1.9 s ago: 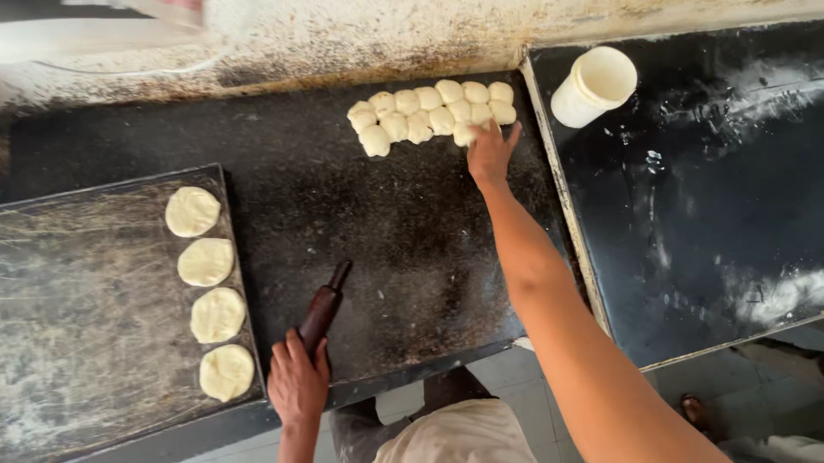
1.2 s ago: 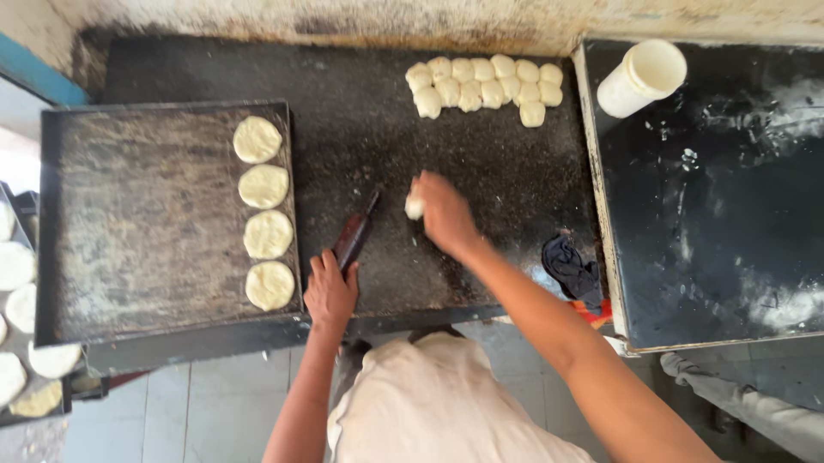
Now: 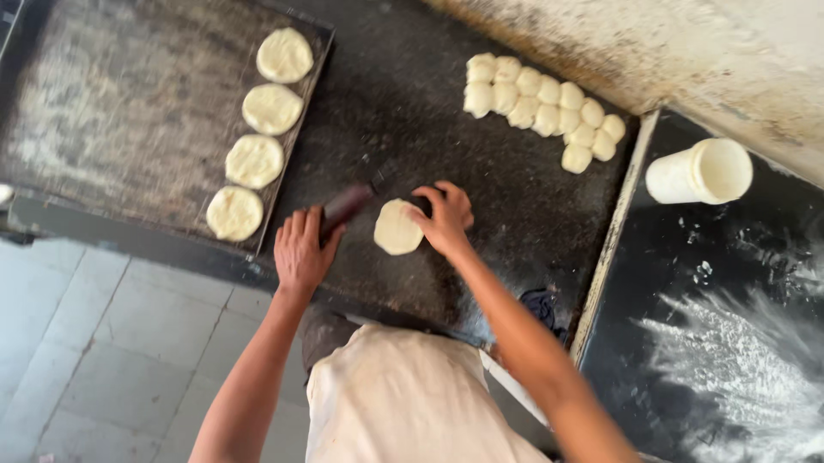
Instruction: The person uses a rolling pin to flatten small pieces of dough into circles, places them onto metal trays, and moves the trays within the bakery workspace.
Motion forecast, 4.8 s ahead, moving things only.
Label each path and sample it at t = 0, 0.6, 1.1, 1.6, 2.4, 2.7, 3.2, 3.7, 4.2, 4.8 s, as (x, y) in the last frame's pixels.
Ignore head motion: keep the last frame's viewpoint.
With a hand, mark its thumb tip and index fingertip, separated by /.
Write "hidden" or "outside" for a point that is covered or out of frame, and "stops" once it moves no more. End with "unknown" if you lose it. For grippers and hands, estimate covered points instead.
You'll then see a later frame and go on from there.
dark wooden rolling pin: (342, 207) (339, 207) (321, 206) (335, 193) (352, 185) (378, 194) (324, 169) (343, 156) (345, 199) (354, 185)
pale dough piece: (398, 226) (155, 178) (175, 163) stops
pale dough piece: (575, 158) (575, 158) (575, 158) (431, 202) (380, 215) (382, 206) (385, 188) (184, 94) (201, 107) (201, 107)
pale dough piece: (478, 100) (478, 100) (478, 100) (478, 100) (478, 100) (478, 100) (478, 100) (478, 100) (483, 97) (438, 161)
left hand: (340, 230)/(320, 208) (315, 236)/(315, 208) (296, 233)/(290, 204) (323, 218)/(306, 192) (347, 200)/(329, 181) (373, 201)/(360, 171) (327, 195)/(300, 185) (319, 201)/(309, 182) (333, 211)/(319, 184) (344, 209)/(322, 188)
right hand: (408, 216)/(420, 198) (171, 169)/(162, 175) (408, 181)/(404, 177) (439, 217)/(437, 200) (377, 229)/(380, 219) (416, 161)/(417, 158) (391, 188)/(395, 177) (201, 95)/(173, 87) (483, 80)/(490, 53) (436, 170)/(433, 151)

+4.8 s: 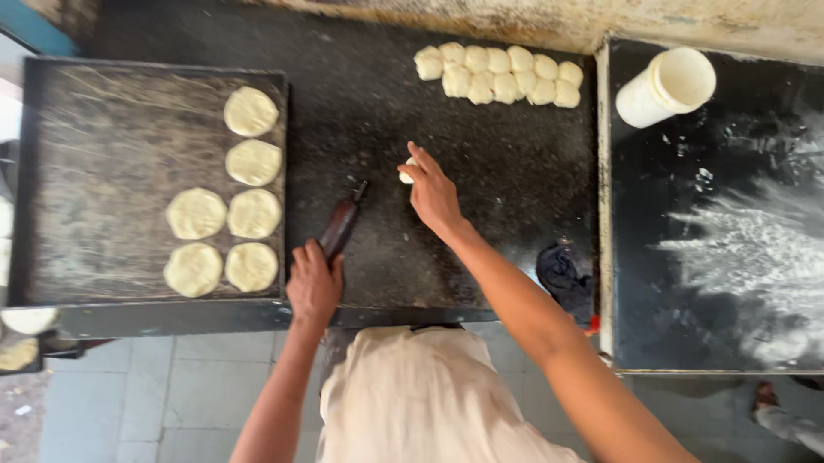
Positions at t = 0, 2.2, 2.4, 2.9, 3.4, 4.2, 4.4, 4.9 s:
dark wooden rolling pin: (339, 229) (315, 231) (280, 226) (294, 215) (341, 211) (288, 242) (297, 236) (303, 238)
pale dough piece: (409, 171) (137, 165) stops
pale dough piece: (429, 63) (402, 12) (353, 46) (363, 141) (389, 218) (352, 241) (203, 179) (127, 116)
left hand: (339, 254)/(311, 244) (315, 260)/(286, 242) (295, 252)/(265, 240) (304, 239)/(274, 224) (345, 228)/(313, 222) (293, 260)/(261, 257) (303, 258)/(273, 246) (306, 259)/(279, 246)
right hand: (410, 182)/(400, 166) (369, 29)/(357, 3) (366, 64)/(346, 47) (364, 162)/(345, 151) (371, 230)/(381, 212) (327, 238)/(330, 228) (210, 176)/(211, 173) (279, 153)/(268, 151)

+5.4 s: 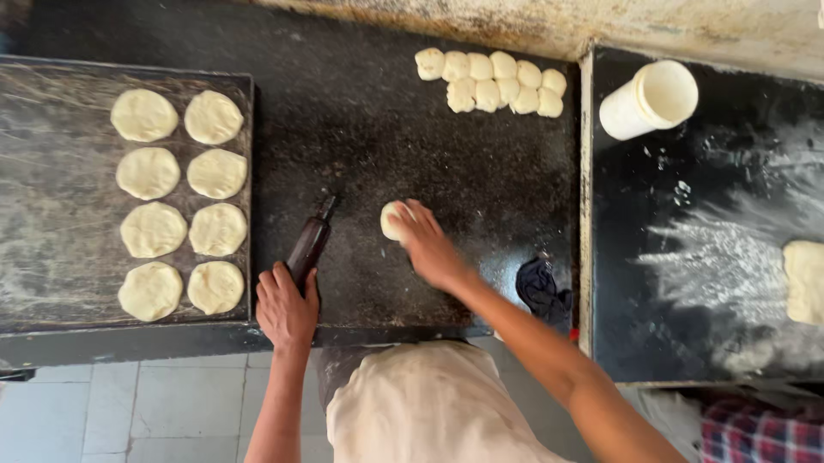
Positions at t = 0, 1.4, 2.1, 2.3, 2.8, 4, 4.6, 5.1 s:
dark wooden rolling pin: (306, 251) (358, 292) (319, 255) (287, 265) (275, 216) (340, 253) (260, 271) (269, 264)
pale dough piece: (395, 220) (371, 254) (44, 315) (28, 313) stops
pale dough piece: (430, 63) (430, 63) (430, 63) (430, 63) (391, 19) (353, 250) (342, 255) outside
left hand: (315, 271)/(281, 266) (358, 301)/(329, 277) (314, 289)/(304, 271) (291, 283)/(279, 269) (277, 247)/(244, 236) (334, 272)/(306, 241) (275, 304)/(239, 294) (288, 294)/(274, 273)
right hand: (411, 235)/(404, 213) (400, 228)/(399, 201) (26, 295)/(25, 295) (116, 226)/(111, 216) (406, 36)/(398, 9) (362, 206)/(358, 197) (348, 257)/(351, 244) outside

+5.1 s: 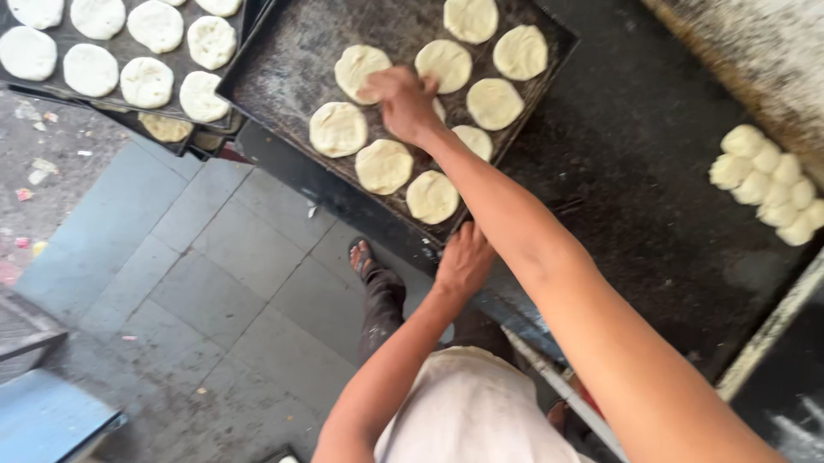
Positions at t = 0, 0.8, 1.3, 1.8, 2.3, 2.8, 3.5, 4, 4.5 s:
dark wooden rolling pin: (505, 222) (514, 221) (517, 219) (515, 224) (560, 231) (507, 215) (516, 239) (546, 240) (584, 224)
pale dough piece: (363, 72) (367, 103) stops
pale dough piece: (729, 171) (698, 176) (593, 219) (566, 266) (567, 249) (538, 237) (434, 56) stops
pale dough piece: (742, 141) (742, 141) (742, 141) (742, 141) (742, 141) (742, 141) (742, 141) (691, 231) (622, 256)
left hand: (486, 252)/(492, 229) (498, 242)/(489, 214) (496, 253)/(489, 216) (507, 247)/(492, 216) (553, 247)/(539, 212) (503, 239)/(486, 217) (499, 262)/(497, 234) (534, 260)/(521, 235) (580, 247)/(560, 220)
right hand: (388, 76)/(373, 70) (685, 205)/(683, 190) (590, 238)/(587, 216) (527, 270)/(561, 238) (599, 228)/(597, 223) (530, 221)/(524, 215) (527, 160)/(530, 142) (677, 239)/(685, 217) (612, 259)/(606, 244)

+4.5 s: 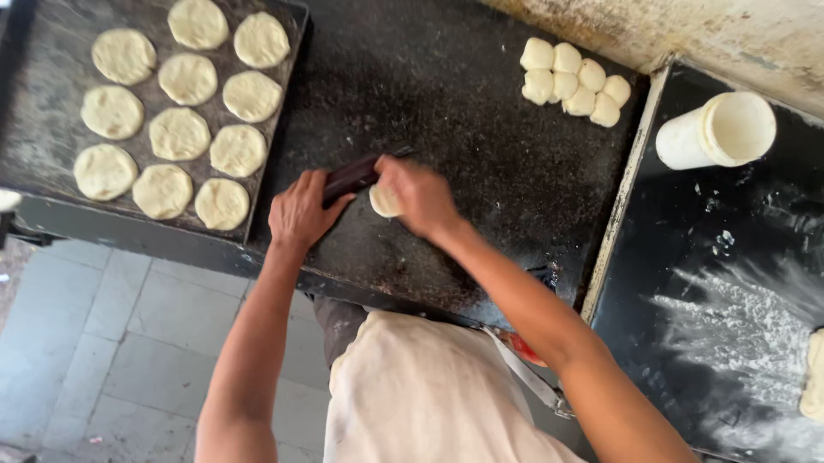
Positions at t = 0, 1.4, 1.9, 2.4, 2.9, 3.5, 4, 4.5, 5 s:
dark wooden rolling pin: (350, 177) (337, 192) (330, 191) (331, 172) (335, 181) (380, 231) (312, 211) (337, 207) (329, 188)
pale dough piece: (385, 198) hidden outside stops
pale dough piece: (537, 86) (537, 86) (530, 64) (407, 152) (397, 195) (389, 206) (207, 195) (68, 145) (68, 145)
left hand: (354, 201)/(326, 182) (337, 215)/(319, 188) (325, 210)/(298, 192) (334, 199)/(303, 185) (339, 193)/(307, 180) (372, 235)/(352, 199) (320, 222)/(299, 205) (330, 233)/(326, 215) (322, 205)/(296, 187)
right hand: (387, 202)/(384, 188) (164, 31)/(172, 34) (529, 65)/(527, 36) (414, 176)/(403, 152) (373, 226)/(376, 180) (414, 180)/(413, 166) (192, 178)/(204, 184) (143, 135)/(160, 141) (527, 42)/(535, 16)

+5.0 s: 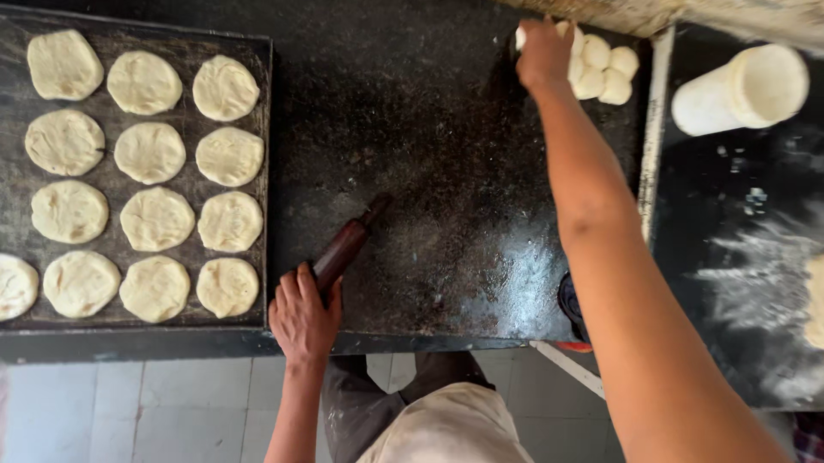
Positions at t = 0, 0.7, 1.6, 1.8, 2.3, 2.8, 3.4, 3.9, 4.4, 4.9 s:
dark wooden rolling pin: (339, 255) (356, 214) (319, 247) (335, 260) (332, 249) (330, 238) (334, 232) (371, 223) (346, 263) (324, 271)
pale dough piece: (525, 37) (409, 222) (355, 265) (54, 205) outside stops
pale dough piece: (561, 78) (561, 78) (561, 78) (561, 78) (561, 78) (553, 48) (412, 182) (399, 238) (399, 238) (318, 242)
left hand: (335, 275)/(302, 263) (366, 236)/(328, 236) (327, 279)/(298, 268) (343, 280)/(312, 266) (328, 287)/(319, 273) (333, 259)/(298, 253) (335, 253)/(298, 251) (377, 248)/(344, 234) (348, 283)/(315, 266) (336, 283)/(301, 263)
right hand: (517, 42)/(522, 12) (405, 242)/(410, 214) (319, 271)/(319, 265) (78, 226)/(81, 213) (230, 218)/(237, 217) (552, 72)/(545, 50) (414, 189)/(402, 182) (404, 212)/(403, 200) (405, 231)/(396, 198) (290, 221)/(291, 230)

